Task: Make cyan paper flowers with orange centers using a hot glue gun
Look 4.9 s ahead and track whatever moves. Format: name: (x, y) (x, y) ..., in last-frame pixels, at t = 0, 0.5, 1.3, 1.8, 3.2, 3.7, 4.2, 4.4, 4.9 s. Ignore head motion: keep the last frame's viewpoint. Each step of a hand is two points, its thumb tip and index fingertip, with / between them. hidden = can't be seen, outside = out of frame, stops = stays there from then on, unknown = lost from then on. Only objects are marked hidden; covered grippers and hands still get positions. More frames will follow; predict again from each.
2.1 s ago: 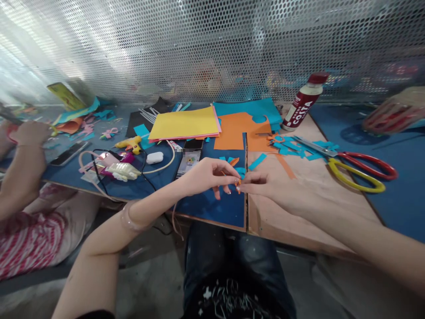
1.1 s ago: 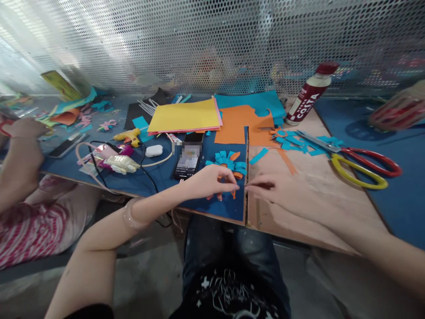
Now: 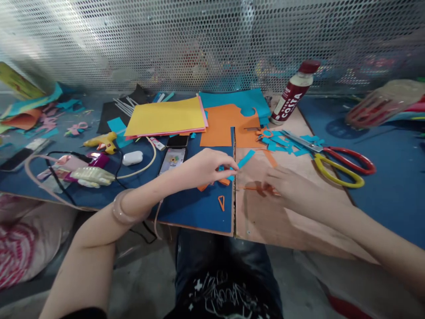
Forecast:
thin orange paper strip: (254, 188) (238, 172) (239, 164) (234, 169) (233, 172) (233, 177) (233, 170) stops
left hand: (235, 174)/(238, 173) (232, 176)/(235, 174) (225, 170)/(226, 171) (226, 172)/(227, 172) (232, 171)/(230, 173) (232, 175)/(228, 173) (231, 167)/(227, 168) stops
right hand: (269, 189)/(269, 195) (240, 180)/(242, 184) (243, 156)/(240, 166) (234, 165)/(237, 179) (236, 176)/(239, 180) (235, 177)/(237, 182) (233, 168)/(235, 172) stops

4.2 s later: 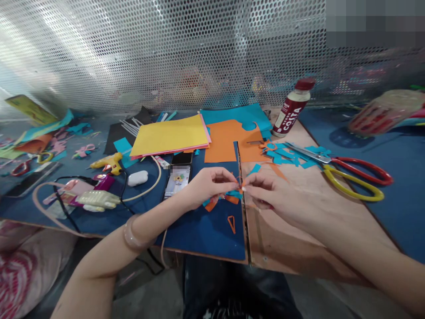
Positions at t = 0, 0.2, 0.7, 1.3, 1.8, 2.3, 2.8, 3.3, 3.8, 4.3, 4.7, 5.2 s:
left hand: (239, 186)/(235, 186) (239, 183)/(234, 185) (238, 184)/(233, 185) (242, 189)/(233, 185) (238, 192)/(234, 187) (238, 193)/(234, 189) (238, 195)/(232, 190) (242, 188)/(226, 183) (243, 190)/(227, 184) (242, 190)/(227, 184) (243, 189)/(226, 182) (246, 193)/(228, 186)
right hand: (242, 187)/(243, 190) (241, 183)/(242, 187) (239, 184)/(242, 187) (240, 185)/(242, 184) (236, 187)/(236, 184) (238, 184)/(236, 186) (239, 185)/(238, 191) (244, 180)/(238, 176) (243, 181)/(238, 180) (242, 181)/(240, 182) (239, 184)/(235, 176) (236, 186)/(235, 189)

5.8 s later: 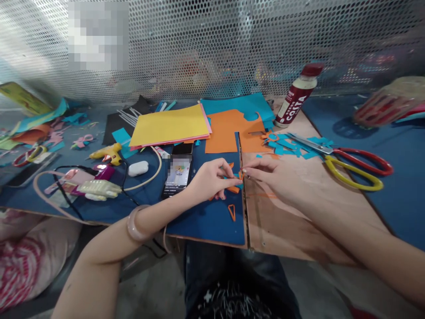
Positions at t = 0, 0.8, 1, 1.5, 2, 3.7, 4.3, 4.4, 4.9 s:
thin orange paper strip: (241, 175) (259, 210) stops
thin orange paper strip: (271, 196) (271, 196) (265, 196) (258, 191) (247, 186) (245, 181) (247, 179) (247, 179) (248, 185)
left hand: (245, 182)/(229, 176) (246, 181)/(231, 179) (244, 180)/(231, 179) (243, 183)/(233, 181) (243, 182)/(235, 181) (244, 184)/(241, 187) (243, 185)/(241, 183) stops
right hand: (244, 169)/(243, 170) (275, 194)/(270, 196) (280, 195)/(277, 196) (262, 196)/(260, 197) (261, 192)/(257, 194) (259, 181)/(249, 183) (247, 181)/(248, 181) (248, 182)/(248, 182) (250, 187)/(250, 185)

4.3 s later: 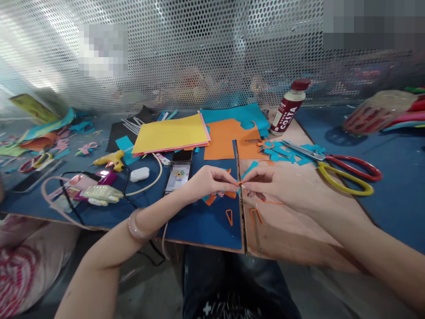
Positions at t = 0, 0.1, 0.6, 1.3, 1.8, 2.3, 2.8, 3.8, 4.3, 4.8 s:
left hand: (239, 190)/(237, 188) (239, 190)/(237, 187) (238, 192)/(237, 189) (236, 181)/(233, 179) (238, 183)/(234, 181) (238, 184)/(234, 180) (238, 184)/(230, 172) (235, 188)/(233, 175) (233, 189)/(234, 174) (238, 188)/(232, 173)
right hand: (243, 186)/(244, 186) (243, 186)/(244, 187) (245, 191)/(246, 190) (240, 179)/(241, 181) (239, 177)/(241, 179) (238, 178)/(241, 179) (235, 180)/(237, 175) (238, 181)/(234, 183) (237, 182)/(233, 184) (237, 183)/(232, 179)

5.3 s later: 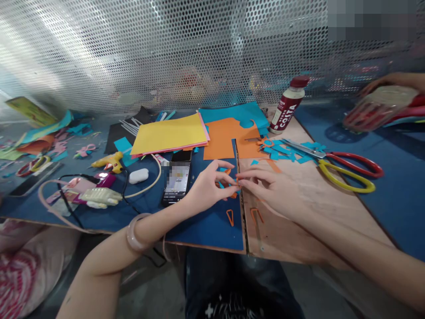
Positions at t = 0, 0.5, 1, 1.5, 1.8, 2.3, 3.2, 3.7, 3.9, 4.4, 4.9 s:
thin orange paper strip: (256, 214) (256, 214) (256, 214) (256, 214) (256, 214) (256, 214) (256, 214) (262, 216) (264, 215) stops
thin orange paper strip: (238, 180) (238, 183) (237, 182) (239, 182) (237, 184) (238, 184) (271, 213) stops
left hand: (241, 187)/(233, 181) (240, 189)/(235, 186) (242, 188)/(235, 175) (241, 188)/(235, 178) (240, 189)/(235, 190) (239, 189)/(236, 189) (254, 232)/(250, 231) (268, 234)/(268, 221) (269, 235)/(268, 222) (270, 235)/(270, 221) (270, 234)/(272, 221)
right hand: (240, 180)/(235, 178) (241, 181)/(238, 183) (241, 181)/(238, 180) (238, 184)/(236, 177) (235, 182)/(235, 184) (238, 181)/(238, 183) (268, 206)/(265, 209) (281, 212)/(273, 215) (275, 212)/(265, 210) (275, 211)/(268, 214) (276, 211)/(273, 217)

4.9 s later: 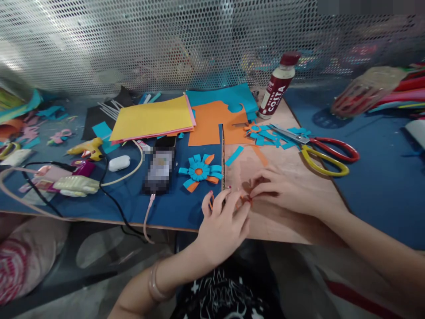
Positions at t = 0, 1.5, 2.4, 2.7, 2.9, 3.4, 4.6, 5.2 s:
thin orange paper strip: (249, 198) (254, 196) (235, 187) (235, 191) (236, 192) (234, 193) (230, 188) (231, 188)
left hand: (247, 216)/(250, 204) (249, 215)/(254, 203) (235, 192)/(230, 199) (237, 193)/(234, 201) (235, 192)/(235, 201) (233, 190)/(230, 201) (232, 188)/(225, 194) (230, 186)/(227, 192)
right hand: (255, 195)/(252, 200) (263, 193)/(264, 196) (240, 186)/(235, 187) (239, 189)/(239, 192) (238, 189)/(241, 193) (234, 189)/(238, 194) (234, 193)/(232, 195) (232, 194)/(232, 200)

